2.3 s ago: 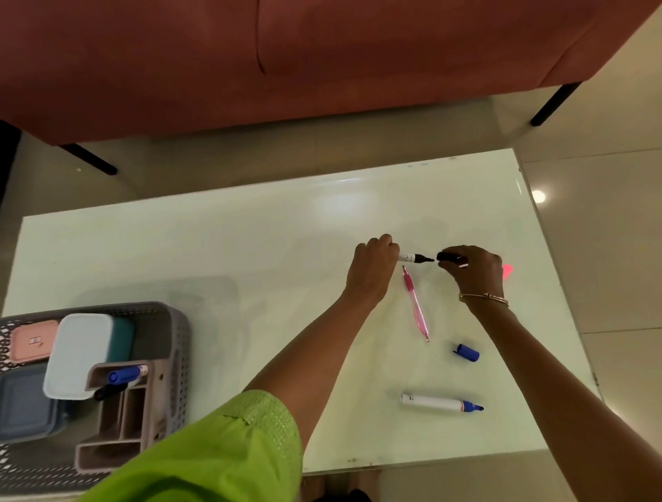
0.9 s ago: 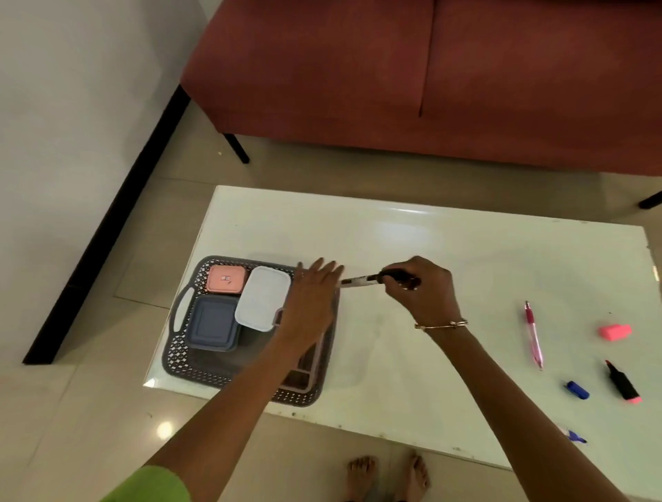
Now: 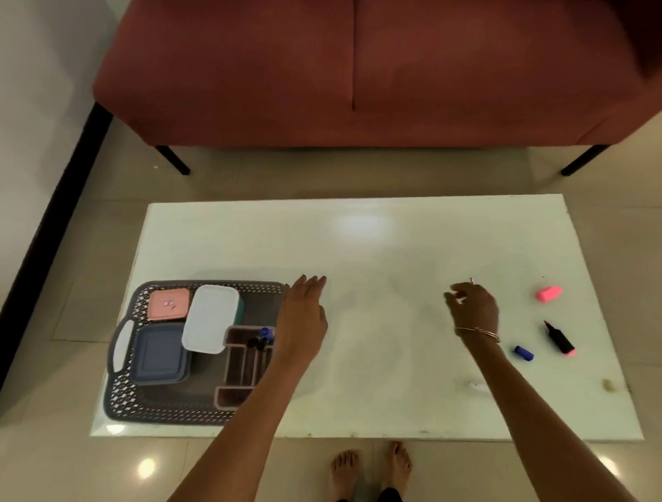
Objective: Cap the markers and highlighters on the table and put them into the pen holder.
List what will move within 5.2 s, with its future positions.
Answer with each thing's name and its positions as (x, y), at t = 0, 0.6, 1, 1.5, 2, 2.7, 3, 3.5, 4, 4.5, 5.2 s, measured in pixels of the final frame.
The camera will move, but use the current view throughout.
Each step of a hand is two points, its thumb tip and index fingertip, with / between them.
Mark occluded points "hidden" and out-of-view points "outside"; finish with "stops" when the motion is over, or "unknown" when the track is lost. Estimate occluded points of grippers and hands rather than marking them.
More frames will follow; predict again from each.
pink pen: (473, 302) (468, 297) (288, 316) hidden hidden hidden hidden hidden hidden hidden hidden
white marker with blue tip: (482, 388) (482, 388) (482, 388) (482, 388) (482, 388) (480, 379) (462, 368) (434, 357) (413, 357) (290, 381) (248, 404)
blue marker cap: (523, 353) (523, 353) (523, 353) (523, 353) (527, 362) (532, 374) (508, 374) (493, 360) (447, 350) (308, 370) (257, 400)
left hand: (312, 301)/(319, 271) (339, 309)/(348, 282) (236, 348)/(236, 317) (201, 362)/(201, 332) (439, 359)/(446, 340) (457, 407)/(471, 393) (448, 393)/(457, 381) (424, 386)/(429, 372) (407, 380)/(408, 368) (243, 392)/(249, 346) (326, 354)/(337, 327)
right hand: (447, 296)/(451, 292) (468, 303)/(471, 303) (291, 313)/(290, 316) (239, 333)/(246, 322) (509, 355)/(505, 350) (534, 382)/(533, 374) (513, 385)/(512, 375) (497, 369)/(495, 360) (452, 357)/(447, 353) (296, 392)/(294, 381) (415, 351)/(411, 340)

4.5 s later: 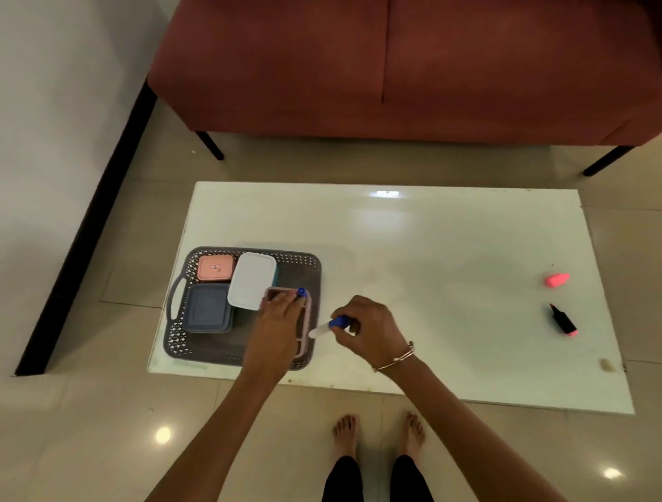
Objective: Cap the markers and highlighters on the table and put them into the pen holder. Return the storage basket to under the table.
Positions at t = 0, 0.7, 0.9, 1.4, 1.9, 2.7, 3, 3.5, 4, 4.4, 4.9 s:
black marker cap: (296, 300) (296, 300) (296, 300) (296, 300) (296, 300) (296, 300) (296, 300) (296, 300) (296, 300) (296, 300) (284, 376)
pink pen: hidden hidden hidden hidden hidden hidden (290, 295) (290, 295) (290, 295) (290, 295) (279, 361)
white marker with blue tip: (326, 328) (285, 350) (285, 350) (285, 350) (285, 350) (285, 350) (285, 350) (285, 350) (285, 350) (285, 350) (260, 424)
blue marker cap: (340, 322) (292, 350) (292, 350) (292, 350) (292, 350) (292, 350) (292, 350) (292, 350) (292, 350) (292, 350) (250, 414)
black-bodied pink highlighter: (564, 321) (564, 321) (565, 321) (567, 321) (582, 310) (447, 291) (385, 302) (275, 343) (266, 346) hidden hidden
pink highlighter cap: (556, 279) (556, 279) (556, 279) (556, 279) (540, 280) (427, 288) (375, 288) (270, 339) (280, 344) (274, 374) (267, 410)
gray storage basket: (243, 307) (243, 307) (243, 307) (243, 307) (243, 307) (243, 307) (243, 307) (243, 307) (243, 307) (248, 308) (233, 370)
left hand: (287, 333)/(294, 297) (356, 309)/(367, 288) (445, 306)/(457, 293) (566, 293)/(555, 274) (542, 286)/(540, 280) (427, 299)/(433, 284) (367, 305)/(374, 264) (232, 299)/(242, 277) (205, 305)/(208, 286) (172, 310)/(165, 312) (140, 367)/(142, 373)
right hand: (335, 329)/(333, 323) (432, 314)/(429, 305) (539, 314)/(544, 306) (563, 325)/(569, 317) (577, 314)/(579, 305) (451, 303)/(441, 287) (379, 302)/(375, 293) (272, 338)/(274, 332) (287, 325)/(298, 314) (311, 315)/(314, 320) (305, 395)/(303, 395)

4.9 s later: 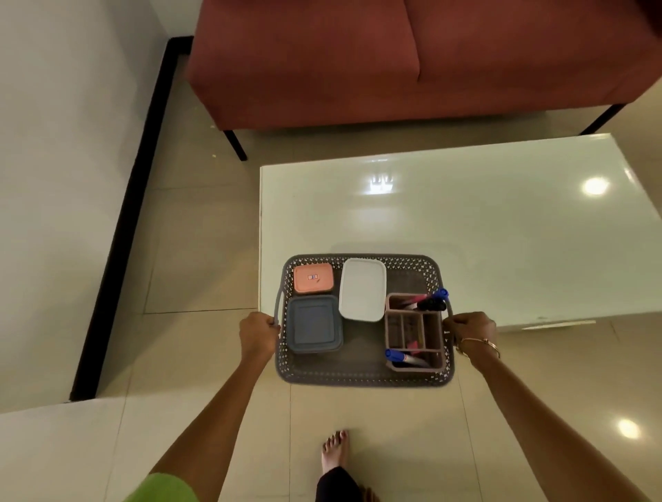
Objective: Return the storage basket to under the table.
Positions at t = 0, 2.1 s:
left hand: (275, 331)/(278, 335) (325, 345)/(314, 336)
right hand: (448, 325)/(445, 327) (396, 340)/(402, 333)

